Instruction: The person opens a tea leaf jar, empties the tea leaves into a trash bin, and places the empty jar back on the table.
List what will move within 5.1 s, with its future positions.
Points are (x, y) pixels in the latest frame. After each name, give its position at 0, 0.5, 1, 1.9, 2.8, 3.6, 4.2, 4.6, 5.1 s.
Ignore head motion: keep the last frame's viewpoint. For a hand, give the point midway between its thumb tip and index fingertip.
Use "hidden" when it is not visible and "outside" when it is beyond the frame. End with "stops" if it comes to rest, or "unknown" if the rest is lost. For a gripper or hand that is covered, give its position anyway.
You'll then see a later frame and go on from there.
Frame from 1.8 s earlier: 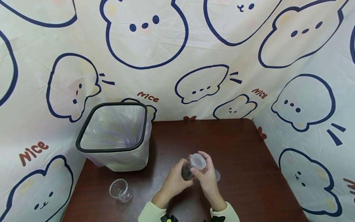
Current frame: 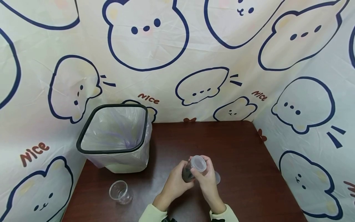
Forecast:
clear tea leaf jar: (191, 171) (191, 170) (190, 170) (188, 167) (187, 166) (187, 166) (187, 166) (186, 166) (177, 161)
translucent round jar lid: (199, 163) (199, 162) (199, 162) (218, 158) (232, 164) (235, 172) (235, 175) stops
left hand: (190, 173) (190, 173) (189, 174) (188, 172) (184, 169) (184, 170) (184, 169) (184, 170) (175, 165)
right hand: (191, 163) (191, 162) (192, 160) (212, 158) (228, 163) (232, 171) (231, 175) (231, 173) (227, 163)

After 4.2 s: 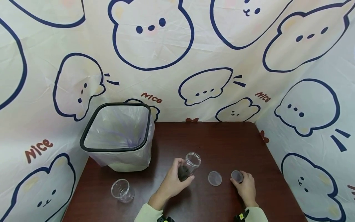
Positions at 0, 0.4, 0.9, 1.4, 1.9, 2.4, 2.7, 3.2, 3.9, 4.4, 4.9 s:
clear tea leaf jar: (189, 166) (188, 166) (180, 161) (155, 149) (130, 143) (110, 140) (104, 139) (98, 137) (94, 130) (96, 129) (99, 128)
left hand: (186, 170) (186, 170) (177, 165) (153, 154) (128, 147) (106, 142) (99, 141) (93, 139) (90, 132) (90, 129) (92, 129)
right hand: (233, 176) (233, 174) (229, 164) (212, 153) (190, 146) (164, 141) (152, 136) (141, 143) stops

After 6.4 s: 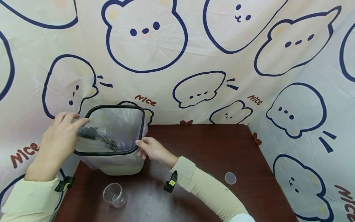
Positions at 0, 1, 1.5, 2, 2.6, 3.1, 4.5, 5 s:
clear tea leaf jar: (89, 131) (94, 128) (92, 129) (91, 127) (92, 127) (88, 128) (58, 168) (65, 183)
left hand: (79, 129) (86, 127) (84, 127) (81, 127) (83, 127) (81, 129) (59, 165) (66, 179)

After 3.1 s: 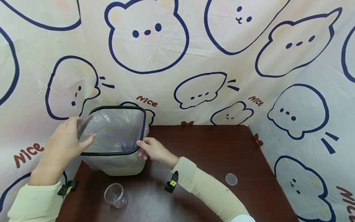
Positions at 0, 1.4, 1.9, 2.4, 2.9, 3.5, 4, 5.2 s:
clear tea leaf jar: (90, 128) (60, 167) (67, 183) (74, 191) (85, 196) (90, 199) stops
left hand: (84, 129) (61, 164) (68, 179) (75, 187) (86, 194) (91, 197) stops

